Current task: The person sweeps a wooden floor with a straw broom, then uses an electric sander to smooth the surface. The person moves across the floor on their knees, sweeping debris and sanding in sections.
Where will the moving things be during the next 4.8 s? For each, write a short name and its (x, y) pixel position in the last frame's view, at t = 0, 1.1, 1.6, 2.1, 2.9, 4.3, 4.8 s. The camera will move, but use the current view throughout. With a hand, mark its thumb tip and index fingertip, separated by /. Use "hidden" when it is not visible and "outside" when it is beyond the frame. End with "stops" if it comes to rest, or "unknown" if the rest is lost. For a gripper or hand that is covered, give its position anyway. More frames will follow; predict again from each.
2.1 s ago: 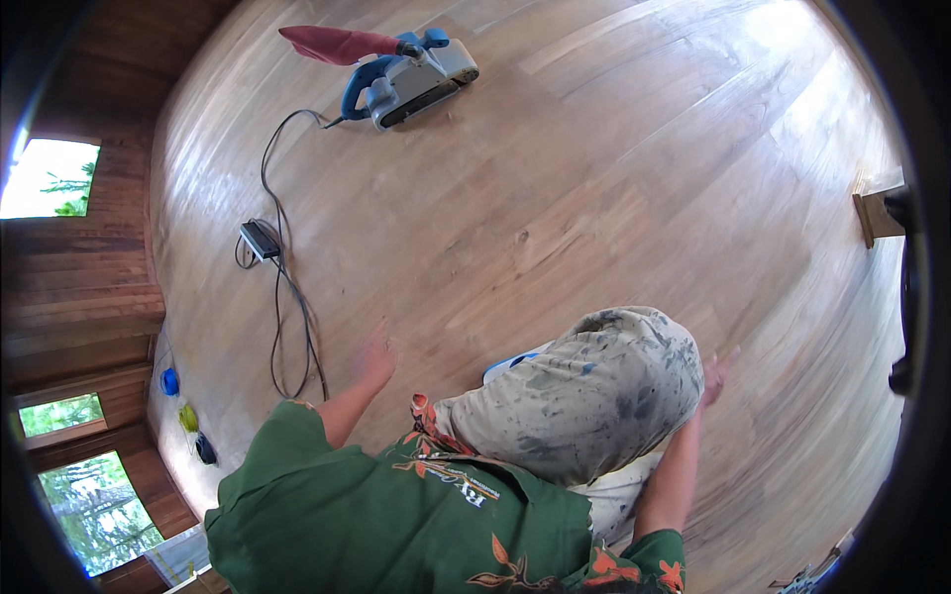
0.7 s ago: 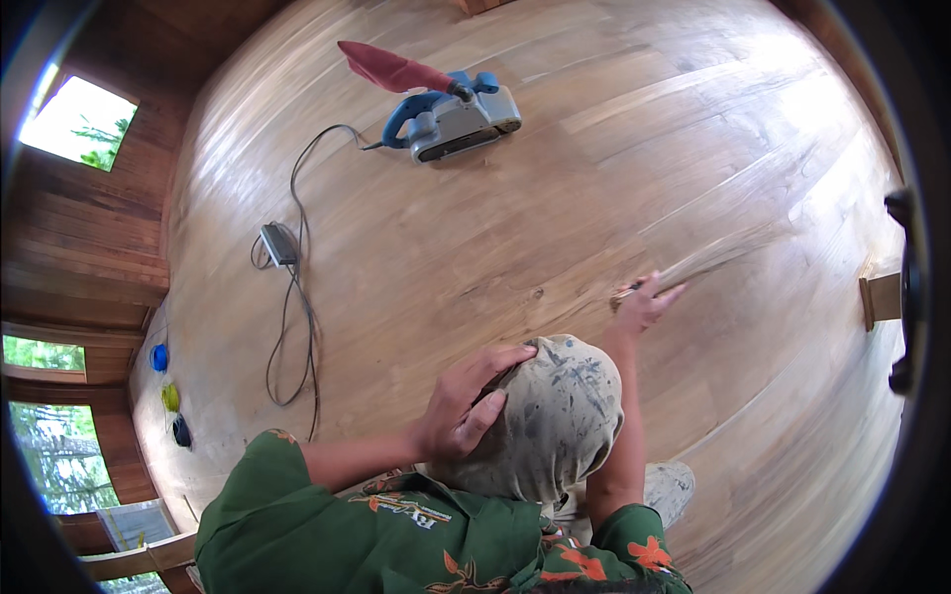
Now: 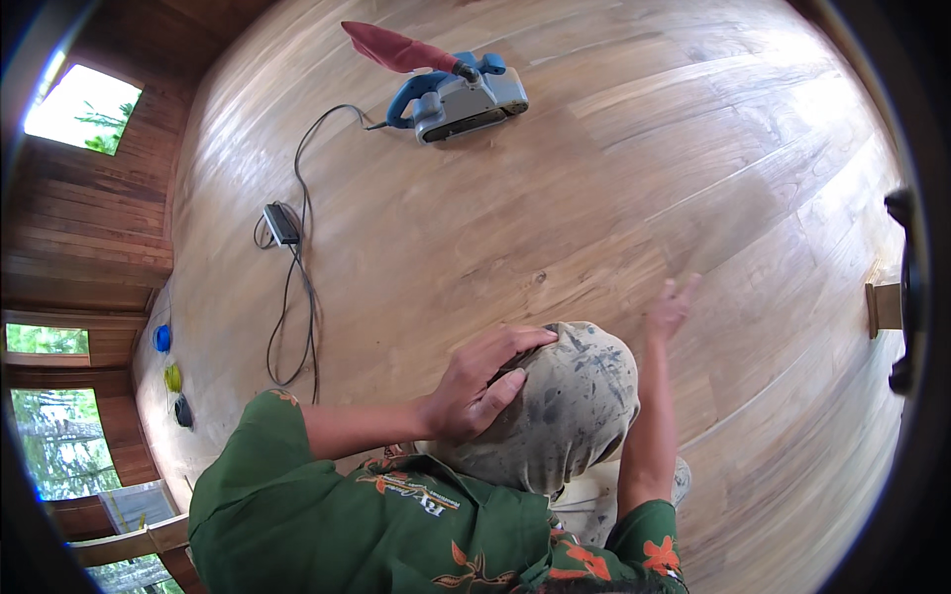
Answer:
straw hand broom: (724, 235) (731, 254) (546, 305) (666, 427) (763, 544) (780, 469) (781, 463)
left hand: (519, 380)/(545, 338) (533, 390)/(556, 352) (540, 384)/(563, 350) (544, 379)/(564, 346) (595, 300)/(598, 282) (695, 304)/(712, 269) (526, 306)/(537, 280)
right hand: (668, 280)/(698, 263) (695, 356)/(719, 337) (600, 394)/(597, 359) (681, 417)/(684, 416) (738, 529)/(740, 545) (726, 472)/(740, 475) (715, 489)/(727, 481)

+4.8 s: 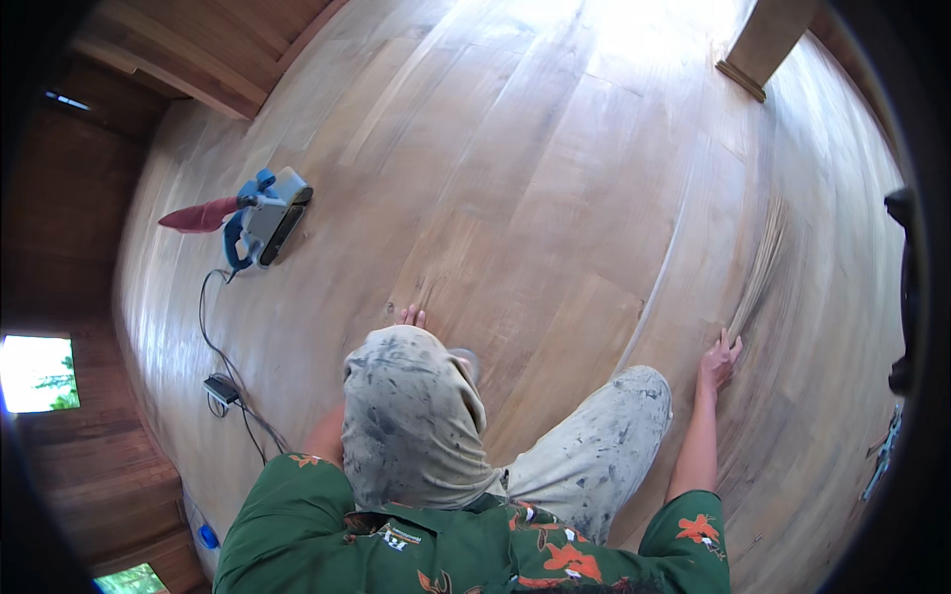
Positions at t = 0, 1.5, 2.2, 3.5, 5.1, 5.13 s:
blue and grey belt sander with red dust bag: (267, 217) (265, 216) (349, 86) (502, 100) (576, 59) (579, 51)
straw hand broom: (759, 273) hidden (724, 411) (732, 396) (746, 243) (747, 239)
left hand: (424, 336)/(414, 310) (245, 240)/(248, 241) (342, 98)/(342, 105) (497, 111)/(497, 122) (575, 84)/(565, 80) (578, 74)/(568, 70)
right hand: (718, 346)/(724, 332) (658, 476)/(672, 458) (644, 492)/(661, 476) (651, 476)/(675, 450) (700, 327)/(710, 304) (701, 327)/(710, 304)

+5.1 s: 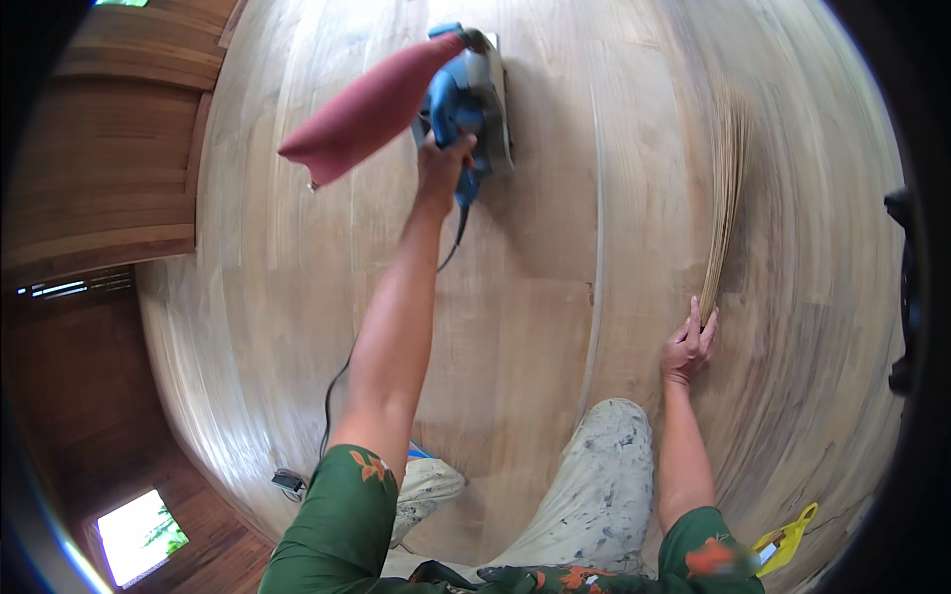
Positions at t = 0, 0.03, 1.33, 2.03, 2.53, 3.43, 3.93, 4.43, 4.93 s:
blue and grey belt sander with red dust bag: (465, 108) (465, 95) (441, 226) (407, 107) (410, 133) (440, 190) (457, 66) (484, 207) (490, 237)
straw hand broom: (725, 212) (726, 208) (713, 191) (730, 207) (728, 206) (726, 210) stops
left hand: (475, 139)/(465, 135) (475, 124)/(465, 121) (447, 277)/(438, 266) (414, 132)/(406, 127) (415, 169)/(407, 162) (443, 247)/(435, 238) (458, 91)/(451, 92) (485, 270)/(475, 259) (496, 310)/(483, 297)
right hand: (692, 317)/(697, 293) (692, 318)/(697, 294) (686, 288)/(690, 266) (697, 314)/(702, 291) (695, 313)/(700, 289) (695, 310)/(699, 287) (693, 318)/(698, 294) (689, 310)/(695, 285) (693, 310)/(697, 286)

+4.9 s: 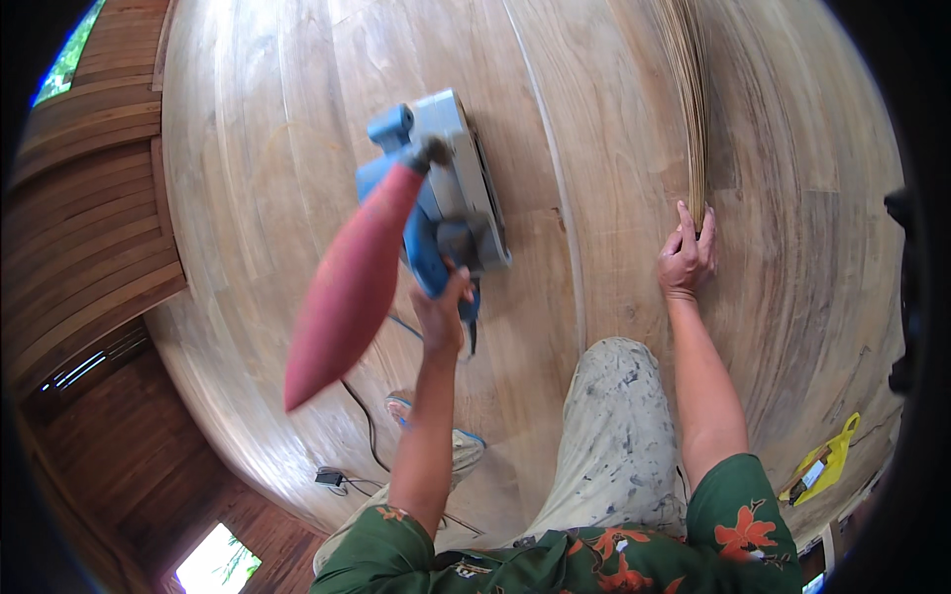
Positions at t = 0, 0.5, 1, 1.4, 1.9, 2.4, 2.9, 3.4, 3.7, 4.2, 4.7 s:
blue and grey belt sander with red dust bag: (440, 196) (368, 18) (387, 135) (419, 269) (346, 80) (327, 91) (368, 258) (309, 118) (310, 76) (367, 222) (379, 187)
straw hand broom: (694, 116) (699, 116) (694, 101) (694, 102) (700, 109) (702, 106) (703, 96) (702, 108) stops
left hand: (463, 270)/(449, 260) (377, 28)/(372, 33) (400, 195)/(393, 186) (451, 344)/(439, 333) (357, 105)/(352, 109) (339, 117)/(335, 120) (399, 313)/(391, 310) (325, 134)/(323, 139) (307, 69)/(307, 76) (401, 281)/(390, 275) (410, 246)/(403, 242)
right hand: (686, 227)/(683, 200) (687, 237)/(686, 209) (684, 229)/(684, 202) (688, 224)/(687, 198) (694, 230)/(692, 204) (694, 229)/(693, 202) (697, 220)/(697, 192) (625, 169)/(644, 142) stops

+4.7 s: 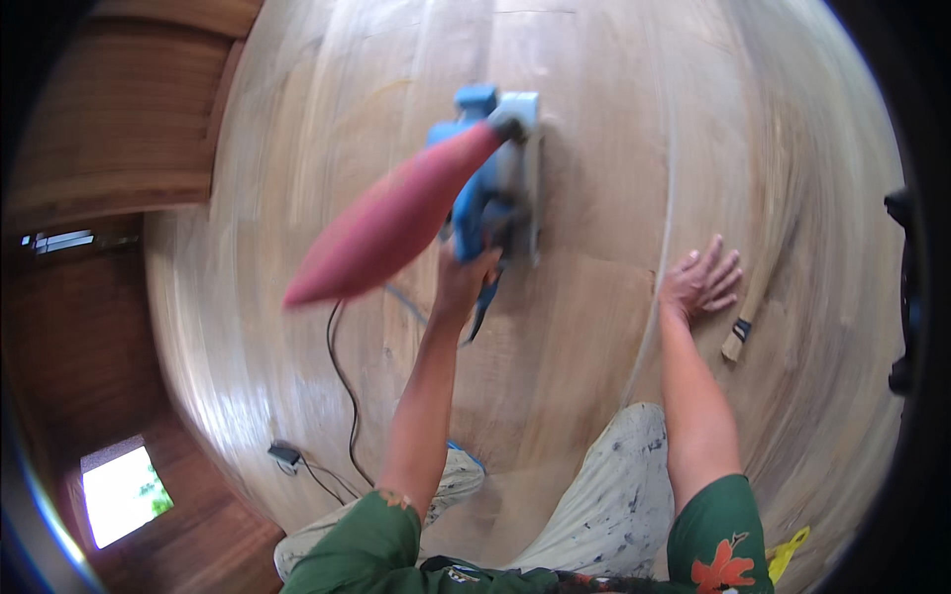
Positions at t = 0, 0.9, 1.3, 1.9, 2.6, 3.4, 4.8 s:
blue and grey belt sander with red dust bag: (489, 181) (507, 188) (507, 213) (519, 43) (480, 247) (457, 61) (459, 67)
left hand: (496, 251)/(489, 244) (518, 263)/(507, 240) (518, 287)/(496, 263) (526, 40)/(522, 49) (493, 321)/(482, 312) (473, 77)/(468, 81) (467, 87)/(461, 88)

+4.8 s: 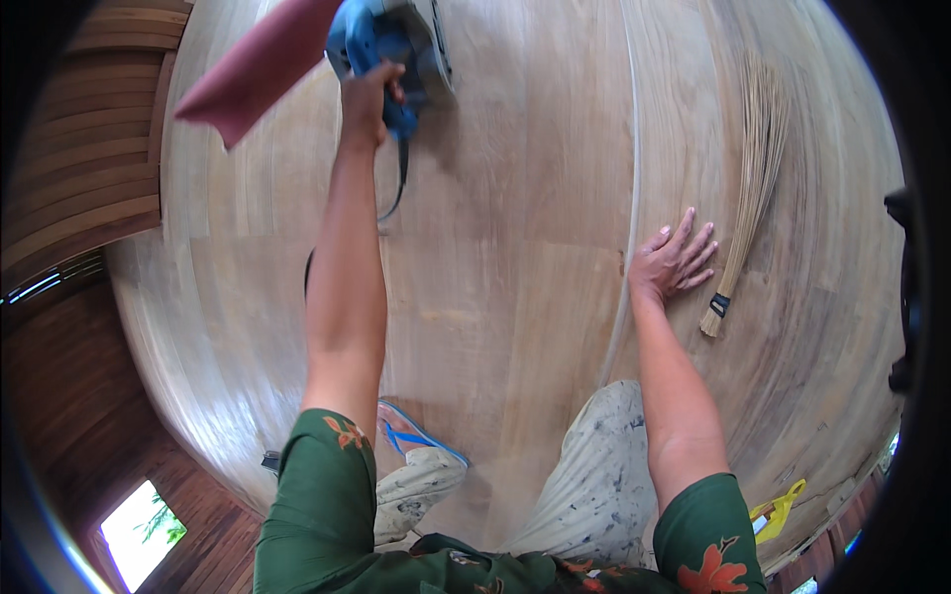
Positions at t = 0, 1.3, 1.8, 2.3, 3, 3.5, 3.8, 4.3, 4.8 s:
blue and grey belt sander with red dust bag: (389, 48) outside (493, 115) outside (498, 22) (498, 95) (512, 120) (520, 67) (512, 55)
left hand: (400, 68)/(394, 71) outside/(474, 7) (502, 180)/(489, 175) (509, 16)/(499, 27) (495, 37)/(481, 51) (491, 153)/(474, 152) (512, 198)/(496, 191) (550, 156)/(542, 134) (501, 170)/(483, 141)
right hand: (667, 229)/(694, 209) (662, 230)/(691, 209) (660, 224)/(690, 204) (657, 224)/(689, 203) (646, 218)/(676, 198) unknown

